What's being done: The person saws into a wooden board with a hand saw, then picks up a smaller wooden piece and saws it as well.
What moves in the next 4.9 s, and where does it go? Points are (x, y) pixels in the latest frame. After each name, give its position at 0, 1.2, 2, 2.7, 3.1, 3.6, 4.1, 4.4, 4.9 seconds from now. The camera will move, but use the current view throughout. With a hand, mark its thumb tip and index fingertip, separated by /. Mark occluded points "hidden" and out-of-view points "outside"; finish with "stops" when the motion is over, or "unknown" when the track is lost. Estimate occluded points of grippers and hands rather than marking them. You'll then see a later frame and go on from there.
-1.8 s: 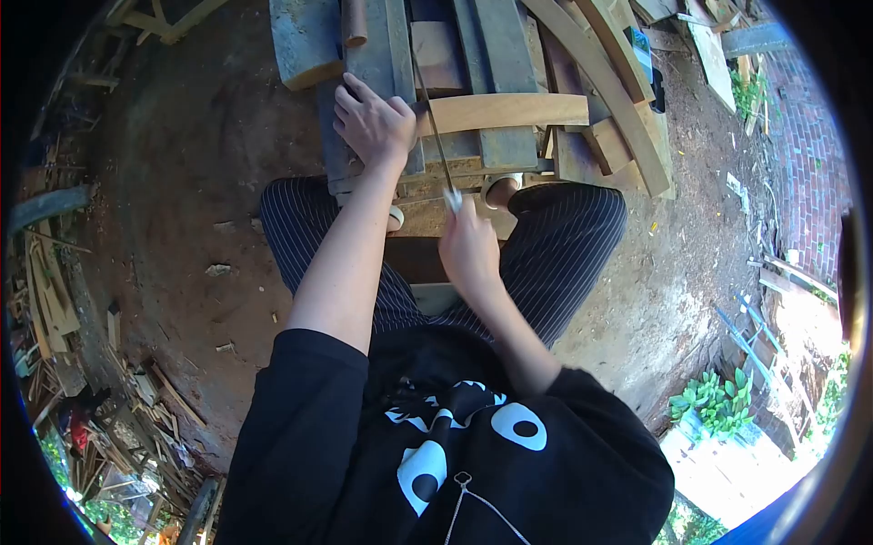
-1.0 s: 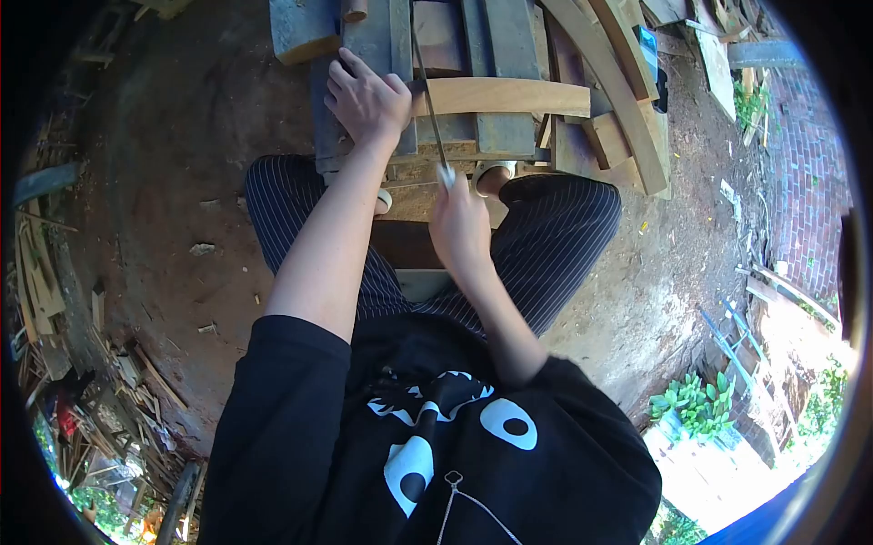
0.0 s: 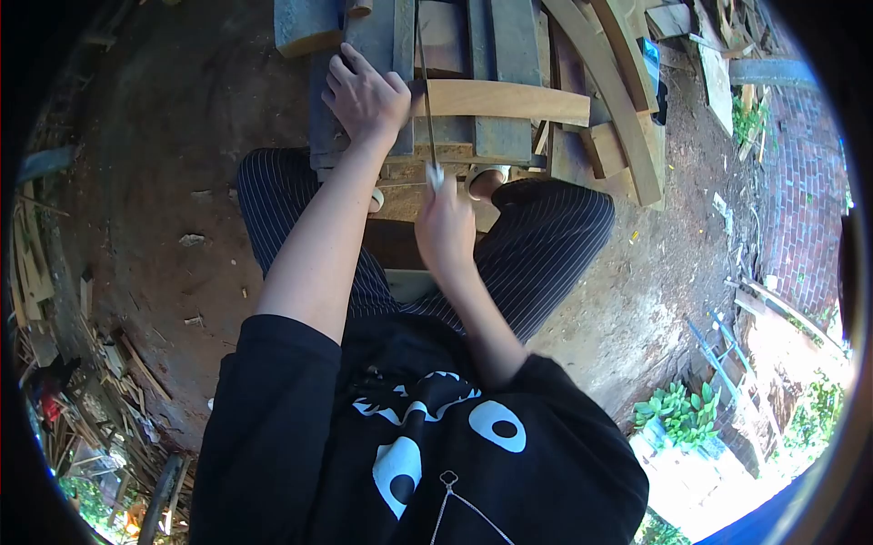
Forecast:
hand saw with white-wrapped handle: (428, 116) (426, 88) (432, 85) (511, 39) (487, 25) (522, 5) (528, 61) (522, 121) (496, 133)
short curved light wooden board: (496, 99) (498, 99) (499, 104) (498, 103) (502, 109) (462, 110) (404, 143) (412, 110) (413, 114)
left hand: (381, 71)/(342, 45) (382, 72)/(342, 45) (379, 74)/(339, 45) (380, 67)/(348, 40) (366, 69)/(334, 43) (501, 156)/(471, 104) (412, 143)/(410, 139) (437, 98)/(419, 97) (447, 85)/(436, 90)
right hand: (429, 196)/(439, 199) (425, 150)/(437, 156) (421, 149)/(432, 160) (484, 115)/(515, 102) (490, 111)/(510, 94) (472, 107)/(501, 107) (518, 135)/(505, 150) (519, 190)/(509, 204) (500, 195)/(503, 210)

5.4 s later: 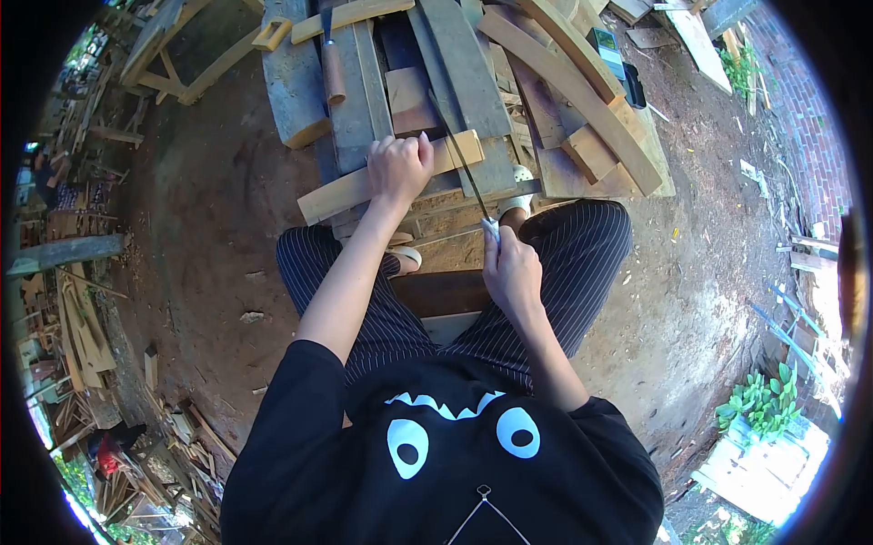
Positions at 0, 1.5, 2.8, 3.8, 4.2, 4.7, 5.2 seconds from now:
hand saw with white-wrapped handle: (471, 177) (468, 176) (441, 126) (461, 165) (464, 161) (458, 170) (448, 142)
right hand: (489, 234)/(498, 244) (485, 240)/(495, 245) (453, 175)/(466, 188) (470, 224)/(480, 231) (474, 219)/(481, 228) (469, 230)/(480, 239) (459, 195)/(469, 204)

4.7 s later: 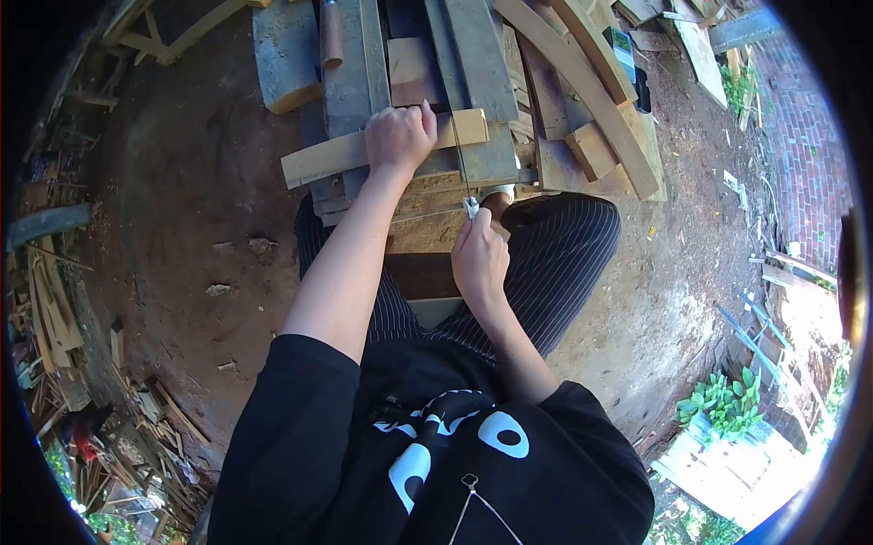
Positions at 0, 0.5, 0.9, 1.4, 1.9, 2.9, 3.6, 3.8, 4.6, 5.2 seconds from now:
hand saw with white-wrapped handle: (460, 153) (453, 122) (449, 107) (448, 101) (450, 110) (458, 115) (447, 102) (474, 84) (467, 164) (463, 168)
right hand: (465, 217)/(475, 227) (459, 179)/(468, 189) (463, 163)/(470, 171) (461, 152)/(467, 167) (463, 166)/(469, 171) (465, 166)/(473, 181) (460, 152)/(465, 166) (474, 138)/(480, 153) (473, 230)/(482, 240) (475, 235)/(484, 245)

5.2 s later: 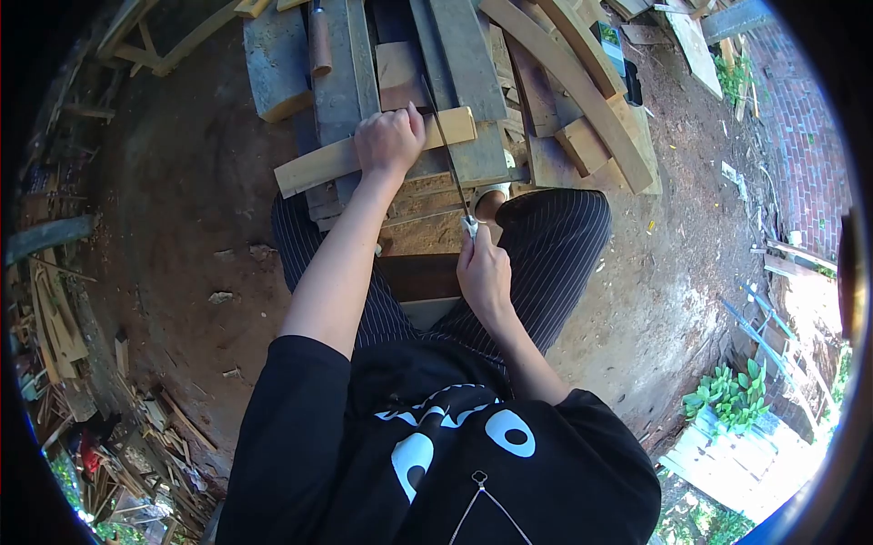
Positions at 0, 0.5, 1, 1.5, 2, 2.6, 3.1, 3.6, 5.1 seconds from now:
hand saw with white-wrapped handle: (453, 169) (455, 172) (455, 176) (456, 170) (460, 182) (459, 173) (442, 126) (450, 156) (446, 133)
right hand: (467, 235)/(476, 245) (465, 236)/(475, 245) (465, 239)/(473, 248) (465, 235)/(474, 243) (466, 246)/(474, 252) (468, 233)/(475, 235) (460, 191)/(465, 189) (461, 209)/(468, 212) (457, 183)/(463, 192)

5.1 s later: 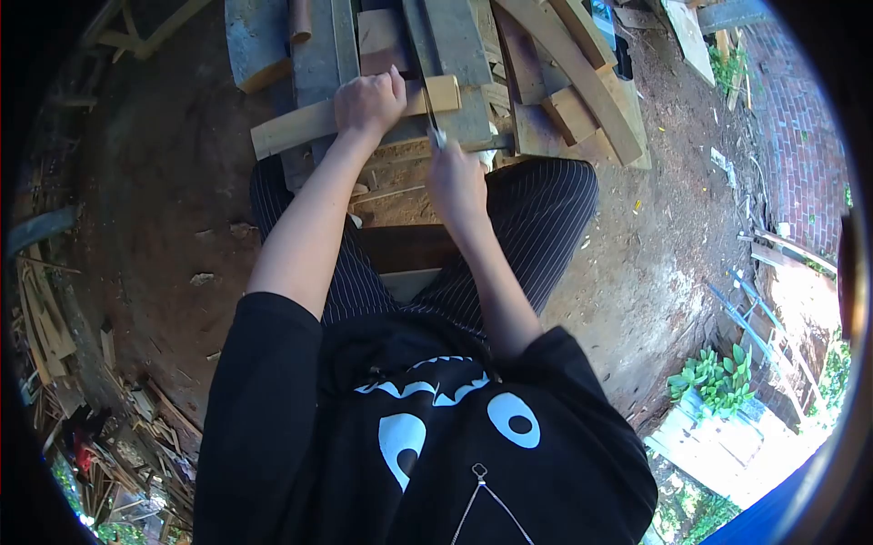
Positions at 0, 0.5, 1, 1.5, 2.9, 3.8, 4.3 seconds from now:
hand saw with white-wrapped handle: (427, 95) (441, 149) (441, 144) (439, 143) (445, 128) (422, 80) (440, 129)
right hand: (438, 146)/(444, 156) (452, 202)/(453, 200) (452, 200)/(460, 206) (449, 209)/(459, 220) (460, 180)/(470, 191) (432, 129)/(441, 138) (451, 178)/(457, 186)

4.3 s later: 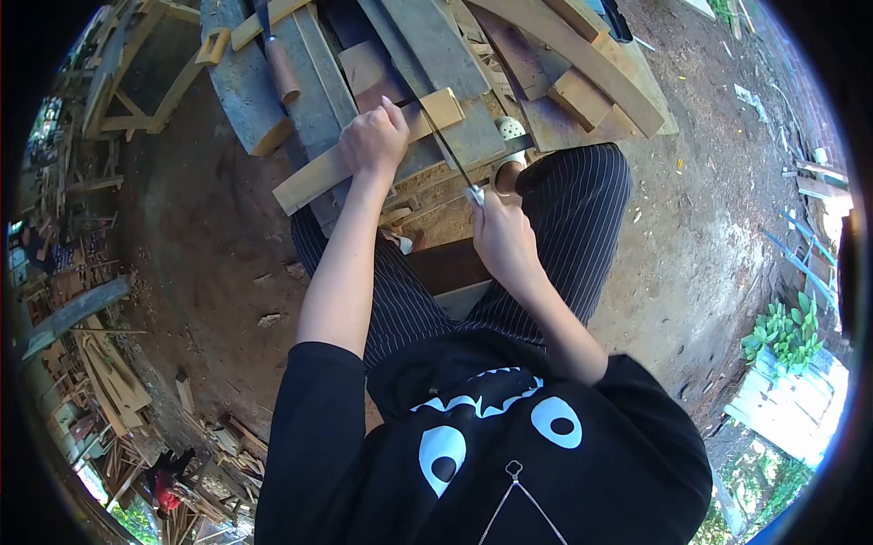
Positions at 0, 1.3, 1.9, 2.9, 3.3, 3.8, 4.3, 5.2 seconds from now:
hand saw with white-wrapped handle: (450, 153) (426, 111) (456, 78) (456, 172) (452, 173) (454, 169) (440, 146) (458, 180)
short curved light wooden board: (367, 149) (369, 146) (350, 173) (371, 173) (369, 176) (368, 170) (368, 169) (370, 187)
left hand: (386, 96)/(384, 123) (394, 110)/(390, 125) (350, 114)/(354, 143) (392, 120)/(388, 126) (392, 122)/(390, 127) (393, 109)/(395, 129) (395, 110)/(394, 133) (392, 128)/(393, 150)
right hand: (473, 200)/(482, 206) (453, 163)/(468, 179) (469, 142)/(478, 158) (488, 232)/(501, 242) (480, 237)/(492, 244) (485, 234)/(495, 238) (461, 192)/(474, 197) (489, 238)/(499, 241)

